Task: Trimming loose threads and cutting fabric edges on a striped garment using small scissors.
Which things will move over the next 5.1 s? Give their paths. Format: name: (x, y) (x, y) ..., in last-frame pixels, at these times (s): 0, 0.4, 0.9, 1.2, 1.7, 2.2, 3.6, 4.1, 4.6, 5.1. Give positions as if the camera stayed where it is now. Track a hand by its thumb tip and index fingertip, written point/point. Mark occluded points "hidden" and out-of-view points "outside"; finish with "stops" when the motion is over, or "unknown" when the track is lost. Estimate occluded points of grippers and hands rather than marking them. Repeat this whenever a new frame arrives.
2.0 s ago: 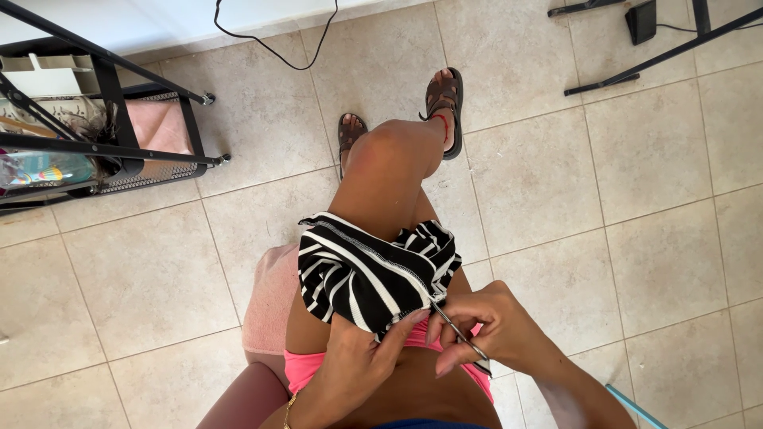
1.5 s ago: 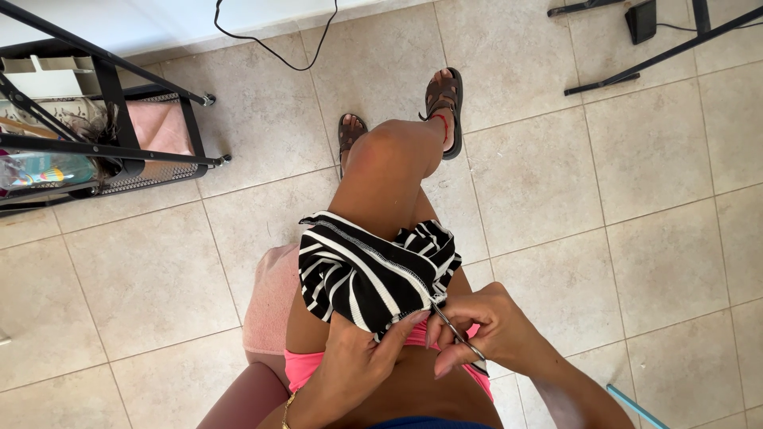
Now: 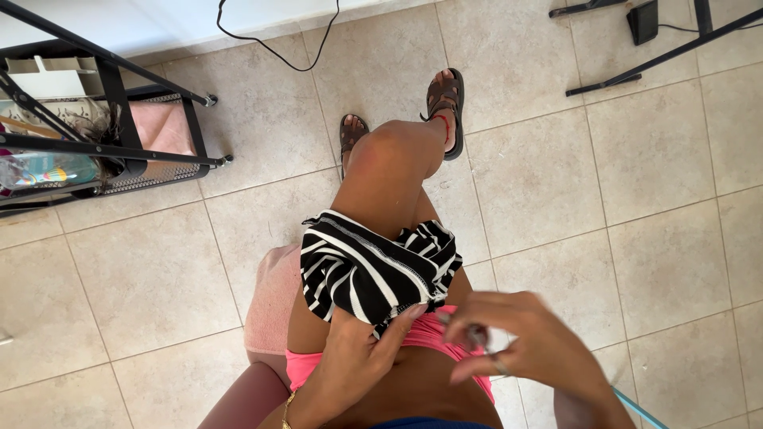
black and white striped garment: (374, 269) (375, 270) (376, 271) (377, 272) (377, 272) (376, 273) (356, 293) (373, 293) (357, 312) (365, 248)
small metal scissors: (479, 340) (475, 304) (487, 298) (489, 309) (458, 337) (462, 333) (470, 302) (511, 336) (515, 335) (459, 239)
left hand: (415, 306)/(410, 293) (417, 307)/(423, 288) (413, 309)/(412, 306) (418, 302)/(423, 292) (416, 311)/(408, 299) (421, 314)/(410, 304) (422, 321)/(427, 314) (367, 279)/(390, 246) (392, 351)/(398, 251) (401, 266)/(399, 257)
right hand: (448, 388)/(450, 348) (438, 291)/(432, 291) (441, 301)/(439, 296) (447, 314)/(452, 291) (423, 369)/(454, 321) (430, 353)/(452, 322) (426, 304)/(445, 313) (455, 343)/(470, 338) (463, 356)/(475, 346) (420, 238)/(434, 244)

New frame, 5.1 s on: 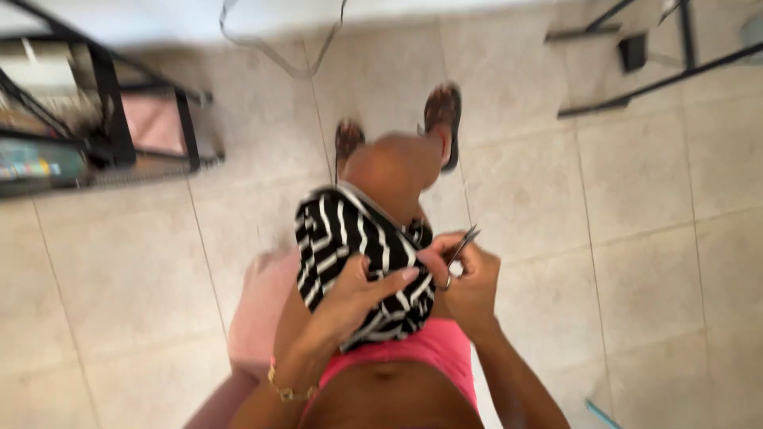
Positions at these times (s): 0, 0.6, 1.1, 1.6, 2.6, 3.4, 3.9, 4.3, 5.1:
black and white striped garment: (362, 256) (364, 243) (366, 250) (365, 253) (354, 273) (354, 280) (413, 272) (394, 298) (364, 257)
small metal scissors: (458, 253) (489, 325) (442, 314) (448, 317) (477, 308) (460, 310) (531, 369) (517, 349) (478, 282)
left hand: (398, 277)/(395, 267) (410, 275)/(360, 310) (412, 287)/(404, 297) (414, 292)/(409, 293) (408, 292)/(410, 292) (404, 289)/(390, 316) (395, 290)/(414, 260) (382, 318)/(431, 302) (424, 290)/(427, 281)
right hand: (418, 249)/(432, 256) (457, 324)/(461, 312) (413, 346)/(431, 265) (424, 337)/(432, 265) (437, 308)/(438, 278) (437, 284)/(436, 289) (484, 325)/(484, 325) (475, 342)/(463, 344) (444, 273)/(443, 278)

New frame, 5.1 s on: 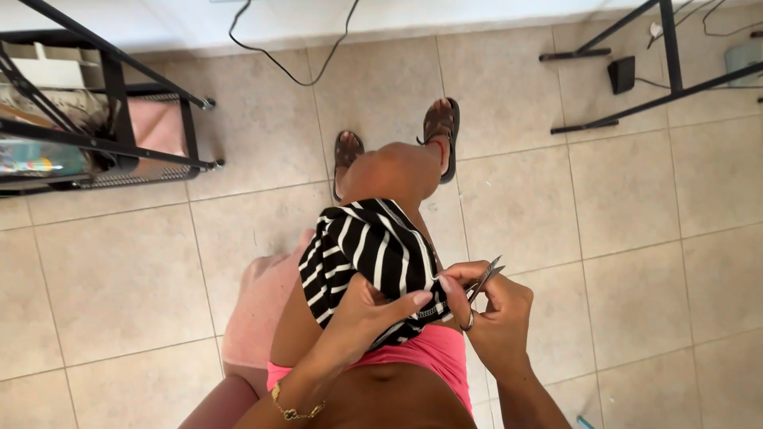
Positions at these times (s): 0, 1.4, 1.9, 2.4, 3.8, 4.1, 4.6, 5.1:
black and white striped garment: (370, 260) (372, 264) (373, 267) (373, 269) stops
small metal scissors: (479, 286) (460, 328) (461, 330) (465, 331) (522, 326) (464, 342) (463, 336) (496, 358)
left hand: (428, 292)/(430, 284) (427, 301)/(419, 305) (430, 303)/(421, 310) (433, 298)/(429, 309) (436, 303)/(427, 295) (428, 309)/(414, 290) (428, 314)/(411, 301) (424, 310)/(406, 289)
right hand: (446, 277)/(445, 282) (435, 349)/(454, 318) (435, 354)/(457, 322) (438, 349)/(460, 322) (466, 335)/(487, 303) (428, 375)/(465, 336) (426, 359)/(461, 326) (451, 386)/(464, 346)

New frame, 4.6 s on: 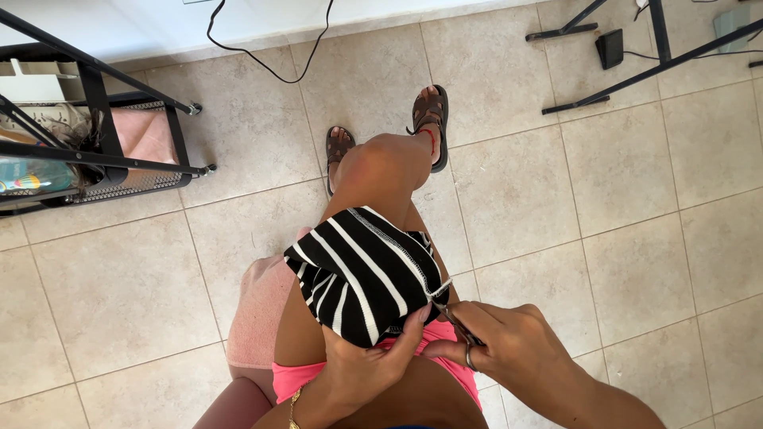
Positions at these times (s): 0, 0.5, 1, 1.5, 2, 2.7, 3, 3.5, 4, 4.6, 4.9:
black and white striped garment: (365, 272) (365, 271) (366, 270) (379, 272) (380, 269) (375, 264) (378, 264) (375, 286) (378, 284) (385, 310) (375, 259)
small metal scissors: (458, 327) (491, 346) (489, 304) (509, 274) (507, 271) (497, 267) (511, 260) (456, 261) (485, 248) (529, 243) (459, 242)
left hand: (421, 307)/(402, 295) (415, 304)/(396, 284) (417, 298)/(407, 280) (385, 281)/(409, 260) (368, 273)/(370, 229) (414, 300)/(423, 283) (393, 343)/(399, 304) (371, 277)/(392, 275) (351, 309)/(357, 319) (373, 354)/(371, 352) (349, 248)/(354, 248)
right hand: (423, 351)/(455, 316) (447, 377)/(458, 336) (453, 280)/(456, 285) (462, 284)/(462, 252) (462, 276)/(473, 277) (450, 267)/(459, 267) (472, 249)/(481, 249) (416, 267)/(408, 242) (449, 245)/(452, 237) (449, 272)/(463, 251) (371, 161)/(368, 155)

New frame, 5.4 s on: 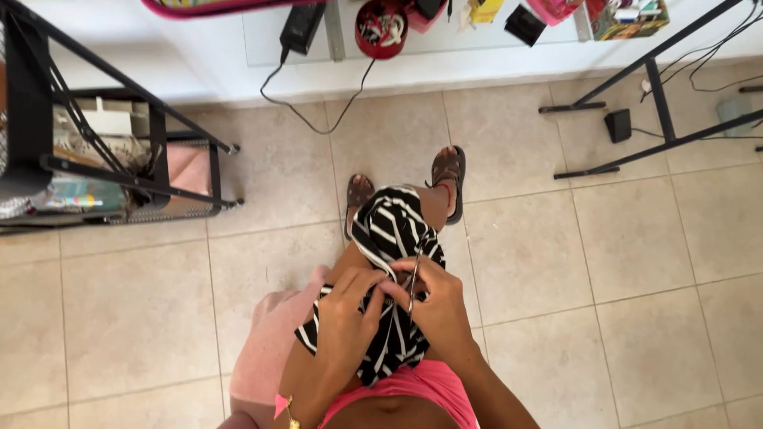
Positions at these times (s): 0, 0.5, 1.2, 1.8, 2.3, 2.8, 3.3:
small metal scissors: (414, 281) (430, 310) (412, 366) (418, 366) stops
left hand: (378, 283)/(385, 276) (377, 306)/(384, 302) (381, 329)/(393, 321) (381, 337)/(402, 329) (387, 335)/(398, 329) stops
right hand: (382, 284)/(391, 267) (407, 301)/(402, 298) (379, 408)/(397, 367) (387, 398)/(404, 373) (392, 413)/(399, 384) stops

